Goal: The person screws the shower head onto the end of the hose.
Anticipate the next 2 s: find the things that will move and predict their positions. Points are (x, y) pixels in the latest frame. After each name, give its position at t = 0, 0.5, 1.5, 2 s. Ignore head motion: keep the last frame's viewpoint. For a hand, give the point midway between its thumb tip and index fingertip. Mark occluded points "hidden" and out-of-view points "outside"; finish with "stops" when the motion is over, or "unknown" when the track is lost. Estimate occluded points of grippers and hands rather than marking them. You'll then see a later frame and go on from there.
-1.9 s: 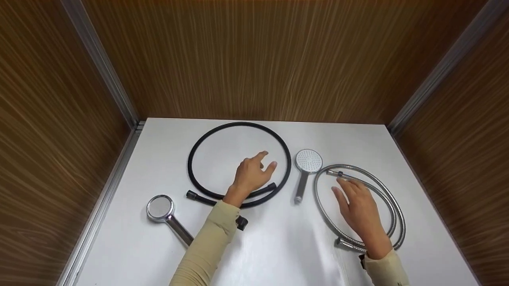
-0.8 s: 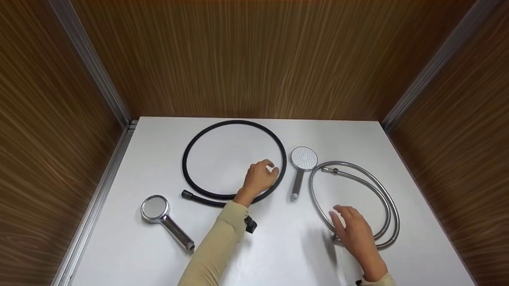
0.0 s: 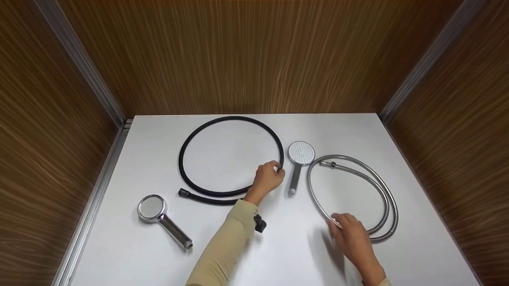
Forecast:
left hand: (286, 167) (290, 168) (294, 171) (298, 171)
right hand: (334, 217) (331, 223) (334, 230) (334, 231)

